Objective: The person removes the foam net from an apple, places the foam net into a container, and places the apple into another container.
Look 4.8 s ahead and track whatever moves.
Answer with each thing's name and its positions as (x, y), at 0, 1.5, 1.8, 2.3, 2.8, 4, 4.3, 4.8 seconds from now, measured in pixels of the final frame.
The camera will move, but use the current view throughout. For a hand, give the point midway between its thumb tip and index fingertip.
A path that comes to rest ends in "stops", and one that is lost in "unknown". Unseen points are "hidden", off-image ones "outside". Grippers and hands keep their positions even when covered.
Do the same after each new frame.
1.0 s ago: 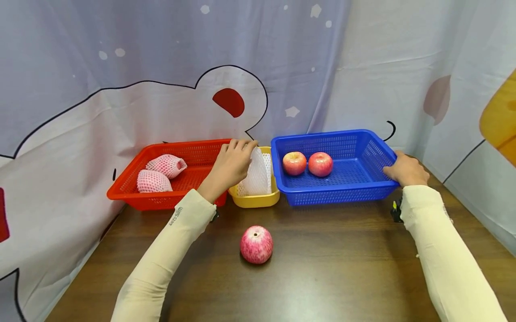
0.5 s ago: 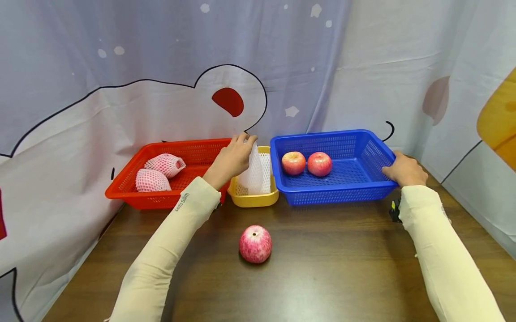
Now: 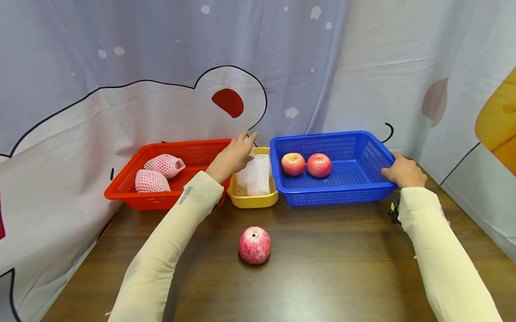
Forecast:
left hand: (255, 147) (253, 159) (253, 153) (254, 154) (256, 163) (267, 211) (264, 228) (265, 244)

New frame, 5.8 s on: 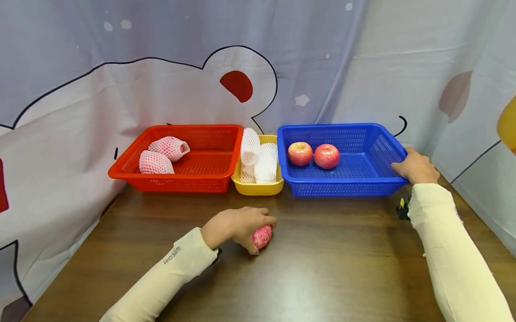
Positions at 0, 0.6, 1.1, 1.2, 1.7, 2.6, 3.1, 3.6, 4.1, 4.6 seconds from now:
pinkish-red speckled apple: (259, 233) (259, 233) (260, 232) (260, 232) (260, 232) (263, 216) (271, 196) (282, 180) (294, 161) (300, 160)
left hand: (265, 241) (266, 243) (267, 243) (268, 243) (267, 242) (276, 227) (287, 200) (295, 187) (304, 169) (310, 166)

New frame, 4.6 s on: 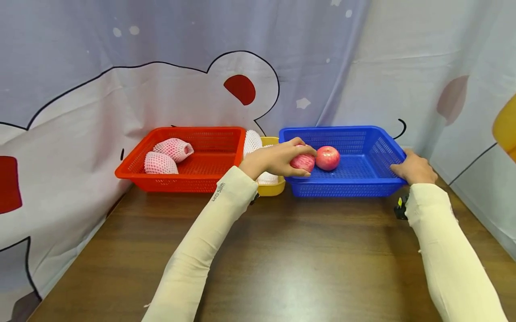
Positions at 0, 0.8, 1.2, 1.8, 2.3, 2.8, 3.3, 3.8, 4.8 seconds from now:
pinkish-red speckled apple: (302, 161) (306, 159) (306, 159) (307, 168) (306, 175) stops
left hand: (311, 167) (315, 163) (315, 163) (317, 172) (313, 176) (313, 177) (316, 174) (315, 167) (307, 155)

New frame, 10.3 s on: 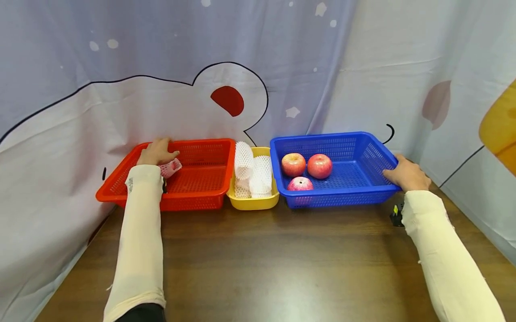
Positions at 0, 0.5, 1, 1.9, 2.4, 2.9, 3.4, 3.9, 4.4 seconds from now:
apple wrapped in foam net: (166, 167) (166, 167) (166, 165) (166, 165) (166, 164) (167, 164) (165, 154) (173, 145) (175, 142)
left hand: (177, 148) (177, 154) (178, 161) (172, 165) (171, 164) (172, 162) (173, 152) (180, 141) (183, 138)

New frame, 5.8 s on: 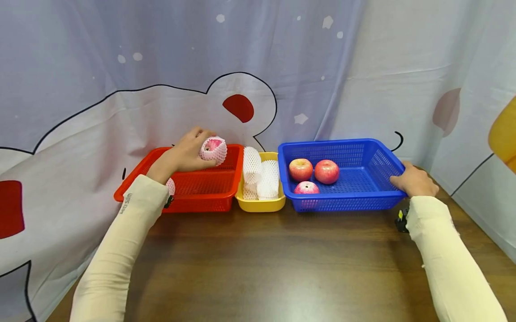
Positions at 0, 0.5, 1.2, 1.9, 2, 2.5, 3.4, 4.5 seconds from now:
apple wrapped in foam net: (212, 151) (222, 159) (237, 173) (251, 193) (253, 198) (261, 221) (264, 240) (265, 243)
left hand: (217, 150) (226, 157) (241, 171) (255, 192) (257, 198) (265, 219) (269, 235) (270, 234)

